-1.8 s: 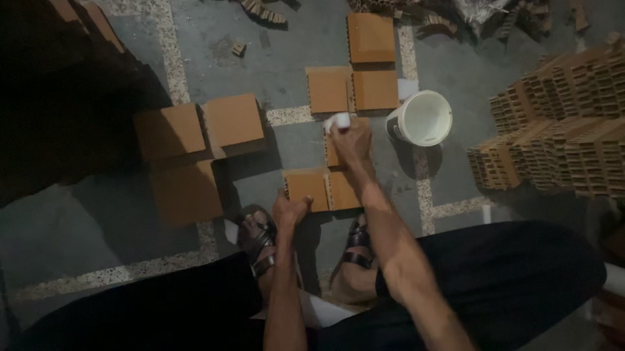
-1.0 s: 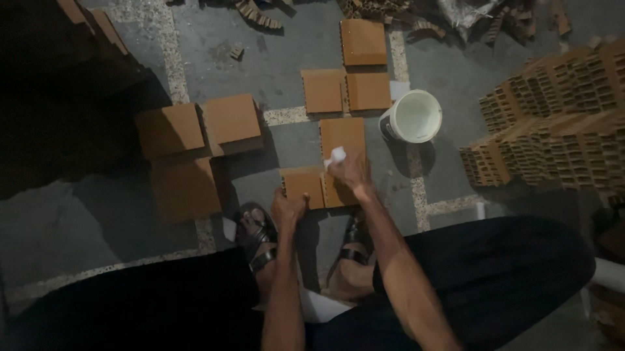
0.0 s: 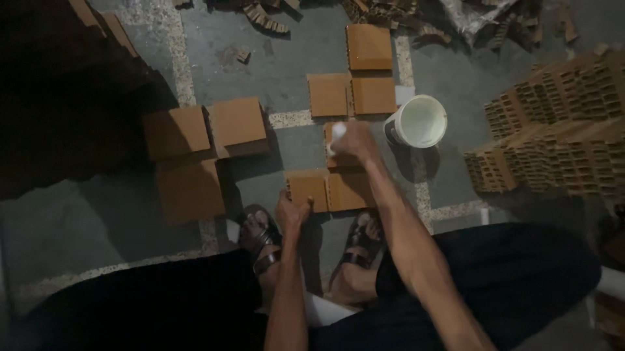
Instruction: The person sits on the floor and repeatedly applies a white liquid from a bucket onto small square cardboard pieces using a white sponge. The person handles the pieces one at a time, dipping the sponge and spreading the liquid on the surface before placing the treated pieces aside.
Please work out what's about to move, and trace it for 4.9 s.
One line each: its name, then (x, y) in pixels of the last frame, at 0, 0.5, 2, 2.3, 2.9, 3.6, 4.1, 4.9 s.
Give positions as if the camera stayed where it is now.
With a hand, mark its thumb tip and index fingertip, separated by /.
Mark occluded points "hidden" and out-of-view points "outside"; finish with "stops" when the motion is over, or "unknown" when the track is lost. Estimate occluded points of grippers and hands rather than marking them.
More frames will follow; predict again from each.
white foam sponge: (338, 134) (446, 112) (363, 182) (357, 175) (351, 157) (347, 150) (359, 174) (394, 185)
three-square honeycomb cardboard piece: (332, 178) (330, 180) (344, 162) (345, 162) (339, 161) (340, 164) (344, 164) (354, 156)
left hand: (310, 198)/(292, 195) (288, 180)/(275, 160) (303, 140)/(312, 117) (304, 138)/(313, 116) (303, 142)/(310, 117) (306, 139)/(311, 118) (302, 140)/(309, 120) (316, 112)/(323, 102)
right hand: (336, 145)/(345, 136) (433, 116)/(446, 118) (357, 183)/(366, 179) (352, 174)/(362, 174) (342, 156)/(352, 153) (340, 152)/(350, 148) (354, 177)/(363, 168) (391, 194)/(398, 191)

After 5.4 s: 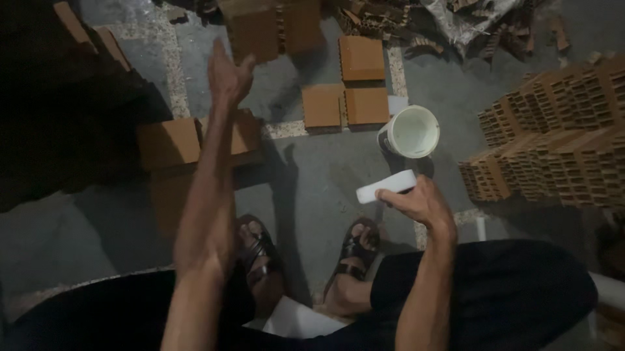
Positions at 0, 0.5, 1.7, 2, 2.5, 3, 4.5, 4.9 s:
white foam sponge: (387, 186) (440, 123) (419, 145) (423, 132) (357, 155) (360, 137) (375, 165) (424, 113)
three-square honeycomb cardboard piece: (271, 27) (298, 19) stops
three-square honeycomb cardboard piece: (186, 161) (203, 152) (311, 111) (299, 102) (286, 98) (296, 103) (311, 110) (306, 118)
left hand: (251, 58)/(219, 37) (189, 127)/(186, 118) (273, 107)/(263, 85) (276, 113)/(259, 91) (263, 111)/(253, 89) (274, 117)/(269, 95) (290, 123)/(284, 102) (279, 116)/(280, 108)
right hand: (382, 194)/(391, 194) (427, 127)/(443, 128) (419, 137)/(422, 144) (419, 135)/(416, 134) (349, 163)/(361, 144) (347, 148)/(363, 127) (373, 164)/(389, 143) (414, 119)/(429, 121)

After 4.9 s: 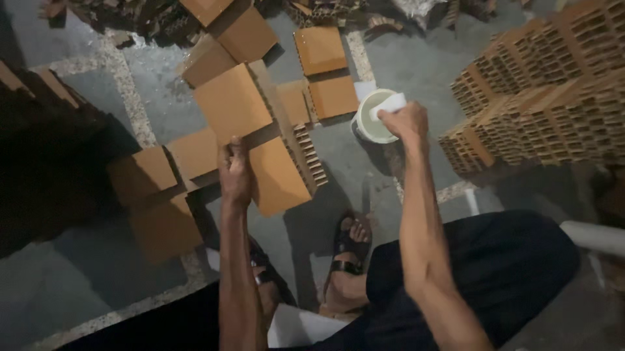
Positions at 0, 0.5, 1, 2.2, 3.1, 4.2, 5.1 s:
white foam sponge: (389, 105) (410, 95) (374, 131) (345, 73) (346, 140) (381, 109) (424, 105)
three-square honeycomb cardboard piece: (261, 137) (264, 139) (278, 146) (293, 160) (284, 149) (242, 130) (276, 113)
left hand: (236, 138)/(239, 128) (239, 138)/(238, 122) (255, 137)/(248, 118) (272, 148)/(274, 132) (260, 139)/(261, 122) (183, 144)/(200, 122) (274, 144)/(279, 133)
right hand: (379, 113)/(395, 112) (401, 103)/(407, 109) (364, 142)/(360, 133) (335, 83)/(344, 82) (338, 151)/(351, 137) (371, 119)/(389, 115) (414, 107)/(420, 106)

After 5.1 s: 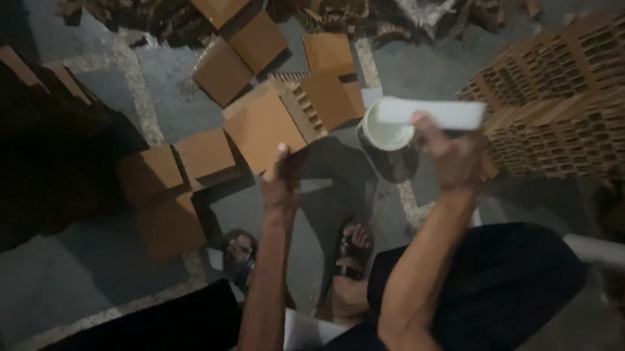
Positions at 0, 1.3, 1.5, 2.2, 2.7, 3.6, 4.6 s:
white foam sponge: (432, 114) (349, 109) (353, 162) (390, 115) (400, 139) (326, 215) (332, 195)
three-square honeycomb cardboard piece: (285, 117) (295, 129) (293, 130) (297, 182) (308, 186) (307, 182) (307, 187)
left hand: (282, 148)/(287, 137) (296, 160)/(303, 143) (286, 157)/(290, 140) (282, 216)/(276, 214) (291, 225)/(280, 229) (295, 219)/(282, 217) (294, 223)/(281, 221)
right hand: (421, 116)/(428, 115) (335, 114)/(340, 103) (344, 171)/(353, 153) (378, 123)/(397, 123) (397, 145)/(407, 148) (319, 218)/(328, 210) (323, 199)/(347, 193)

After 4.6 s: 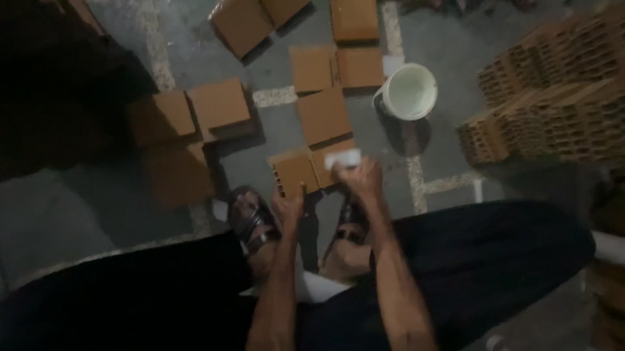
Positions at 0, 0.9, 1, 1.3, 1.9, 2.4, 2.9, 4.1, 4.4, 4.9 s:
white foam sponge: (343, 159) (304, 109) (302, 107) (304, 124) (312, 100) (316, 139) (435, 83) (337, 144) (331, 142) (340, 162)
three-square honeycomb cardboard piece: (317, 149) (313, 163) (313, 163) (310, 164) (312, 165) (312, 160) (320, 157) (316, 156) stops
left hand: (301, 184)/(287, 182) (301, 195)/(289, 192) (302, 195)/(289, 195) (300, 194)/(286, 192) (300, 190)/(285, 189) (297, 188)/(281, 186) (276, 152)/(272, 136) (278, 135)/(280, 125) stops
right hand: (334, 162)/(359, 158) (298, 115)/(306, 110) (295, 115)/(303, 107) (307, 133)/(312, 127) (305, 107)/(316, 107) (309, 151)/(318, 139) (424, 89)/(436, 91) (330, 150)/(340, 145) (323, 145)/(337, 143) (330, 162)/(338, 156)

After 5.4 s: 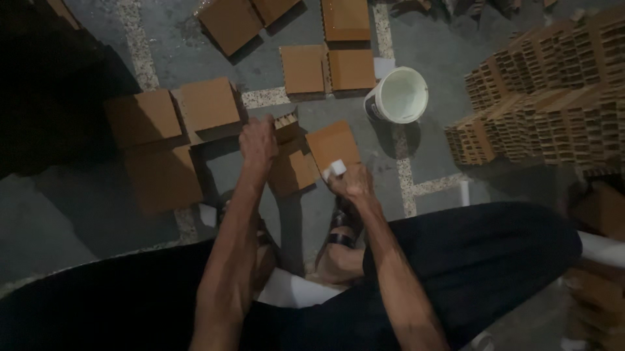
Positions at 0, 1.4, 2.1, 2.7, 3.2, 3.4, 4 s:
white foam sponge: (336, 169) (332, 146) (354, 171) (352, 162) (360, 151) (390, 132) (405, 86)
three-square honeycomb cardboard piece: (305, 154) (304, 153) (307, 148) (145, 1) (144, 16) stops
three-square honeycomb cardboard piece: (172, 137) (172, 137) (172, 137) (172, 137) (165, 129) (167, 132) (236, 117)
left hand: (270, 134)/(268, 123) (269, 135)/(269, 126) (273, 125)/(272, 120) (157, 45)/(168, 47) (179, 96)/(161, 80) (177, 111)/(166, 84) (188, 89)/(186, 87)
right hand: (331, 172)/(340, 167) (327, 151)/(336, 146) (351, 181)/(359, 177) (349, 172)/(362, 174) (353, 158)/(363, 156) (379, 136)/(391, 129) (395, 93)/(410, 91)

